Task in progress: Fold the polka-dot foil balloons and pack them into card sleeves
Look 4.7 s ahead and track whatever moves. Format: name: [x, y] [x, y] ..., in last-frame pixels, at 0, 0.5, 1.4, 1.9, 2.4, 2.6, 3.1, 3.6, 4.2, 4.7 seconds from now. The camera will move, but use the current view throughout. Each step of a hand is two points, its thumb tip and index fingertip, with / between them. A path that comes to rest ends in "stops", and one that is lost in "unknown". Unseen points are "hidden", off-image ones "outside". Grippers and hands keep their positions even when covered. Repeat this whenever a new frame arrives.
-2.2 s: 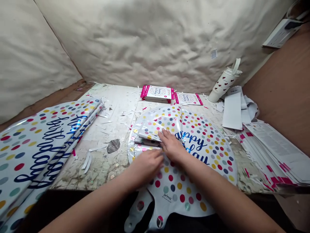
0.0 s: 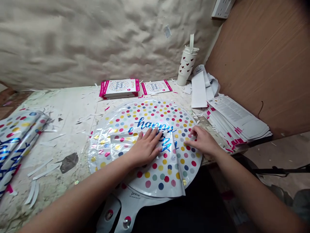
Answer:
polka-dot foil birthday balloon: [151, 162] [150, 161] [140, 150] [143, 150] [155, 174] [154, 174] [145, 143] [147, 140] [146, 139] [132, 150]
left hand: [163, 147]/[164, 132] [173, 146]/[174, 130] [155, 180]/[154, 154] [154, 174]/[153, 153] [144, 176]/[158, 163] [138, 176]/[149, 167] [142, 149]/[136, 153] [140, 154]/[133, 152] [129, 143]/[131, 150] [129, 149]/[125, 138]
right hand: [185, 141]/[190, 136] [183, 168]/[173, 167] [163, 140]/[163, 129] [172, 152]/[165, 150] [168, 168]/[156, 163] [168, 172]/[159, 172] [151, 146]/[148, 135] [159, 151]/[150, 147] [161, 153]/[152, 150] [226, 110]/[226, 111]

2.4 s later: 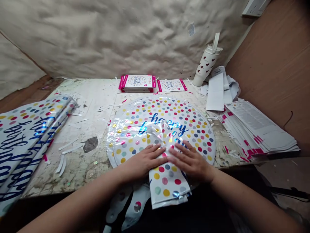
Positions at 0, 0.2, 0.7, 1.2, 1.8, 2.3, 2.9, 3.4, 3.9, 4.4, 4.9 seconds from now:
polka-dot foil birthday balloon: [166, 168] [165, 168] [159, 137] [161, 135] [160, 134] [147, 142] [172, 166] [198, 138] [203, 136] [204, 147] [201, 146]
white and pink card sleeve: [259, 122] [259, 122] [259, 122] [259, 122] [259, 122] [257, 120] [170, 139] [169, 153] [167, 157] [164, 158] [165, 158]
left hand: [155, 169]/[169, 159] [150, 167]/[160, 161] [155, 143]/[149, 146] [154, 146]/[147, 144] [146, 135]/[146, 142] [146, 140]/[141, 130] [163, 163]/[168, 164] [158, 159]/[162, 152] [187, 140]/[184, 140] [185, 148]/[184, 145] [187, 152]/[186, 149]
right hand: [179, 165]/[170, 158] [179, 169]/[170, 167] [164, 141]/[162, 130] [172, 147]/[163, 142] [174, 149]/[165, 145] [247, 116]/[245, 117] [189, 178]/[173, 159] [201, 138]/[199, 135] [209, 137]/[209, 137] [205, 147]/[206, 147] [194, 134]/[192, 132]

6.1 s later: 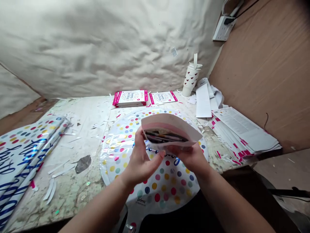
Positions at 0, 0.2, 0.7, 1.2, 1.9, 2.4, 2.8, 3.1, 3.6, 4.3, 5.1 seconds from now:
white and pink card sleeve: [170, 135] [167, 135] [165, 169] [166, 175] [160, 148] [171, 134] [154, 126] [152, 138] [151, 156] [148, 150] [147, 149]
left hand: [158, 149]/[149, 125] [156, 152]/[146, 127] [152, 160]/[151, 172] [153, 164]/[153, 178] [149, 156]/[159, 165] [146, 143]/[146, 136] [126, 143]/[123, 131] [143, 154]/[129, 127] [143, 198]/[151, 177] [138, 177]/[148, 171] [135, 160]/[140, 161]
right hand: [172, 147]/[172, 133] [170, 149]/[171, 134] [163, 144]/[161, 144] [159, 154]/[155, 156] [186, 172]/[182, 148] [163, 152]/[160, 129] [163, 135]/[155, 127] [160, 144]/[160, 134] [169, 184]/[160, 179] [165, 173]/[155, 168] [149, 177]/[146, 160]

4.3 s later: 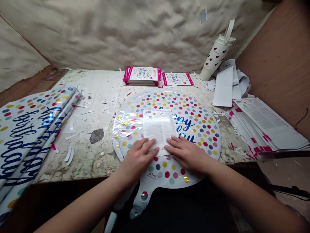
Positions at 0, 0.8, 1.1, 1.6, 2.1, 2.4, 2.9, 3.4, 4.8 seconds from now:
polka-dot foil birthday balloon: [178, 131] [178, 131] [178, 131] [178, 131] [178, 131] [178, 131] [178, 131] [170, 136] [171, 131]
white and pink card sleeve: [159, 131] [162, 129] [169, 138] [164, 133] [157, 78] [140, 70] [141, 73] stops
left hand: [149, 155]/[158, 151] [149, 138]/[153, 140] [153, 140]/[157, 146] [155, 142]/[154, 136] [142, 88]/[149, 80] [146, 80]/[148, 76] [171, 152]/[167, 149] [169, 169]/[163, 170] [129, 126]/[133, 130]
right hand: [175, 155]/[165, 149] [162, 156]/[159, 140] [165, 147]/[158, 144] [191, 145]/[194, 147] [204, 106]/[206, 96] [206, 129]/[202, 125] [195, 169]/[182, 163] [198, 177]/[187, 167] [215, 131]/[209, 131]

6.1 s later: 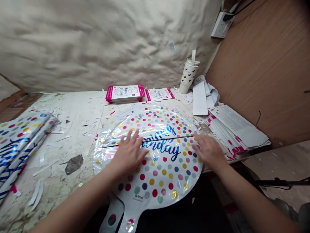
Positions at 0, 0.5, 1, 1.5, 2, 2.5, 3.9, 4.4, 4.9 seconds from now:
polka-dot foil birthday balloon: [151, 128] [150, 128] [150, 128] [133, 129] [131, 127] [173, 96] [149, 161] [145, 155] [144, 155]
left hand: [148, 151]/[144, 138] [160, 154]/[158, 137] [164, 157]/[158, 139] unknown
right hand: [194, 145]/[195, 133] [132, 140]/[137, 120] [175, 139]/[185, 127] [116, 156]/[118, 141] [125, 149]/[123, 138] [183, 103]/[180, 98] [180, 148]/[183, 141] [174, 158]/[169, 148] [177, 161]/[169, 156]

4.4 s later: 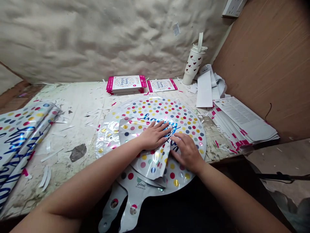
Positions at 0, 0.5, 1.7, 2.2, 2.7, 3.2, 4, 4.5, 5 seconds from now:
polka-dot foil birthday balloon: [146, 146] [145, 147] [142, 147] [141, 148] [143, 151] [141, 144] [133, 144] [134, 145] [143, 144]
right hand: [175, 150]/[170, 140] [177, 152]/[170, 148] [167, 151]/[167, 134] [162, 159]/[158, 158] [171, 170]/[161, 169] [172, 147]/[170, 153] [162, 126]/[163, 132] [154, 155]/[146, 142] [167, 165]/[160, 160]

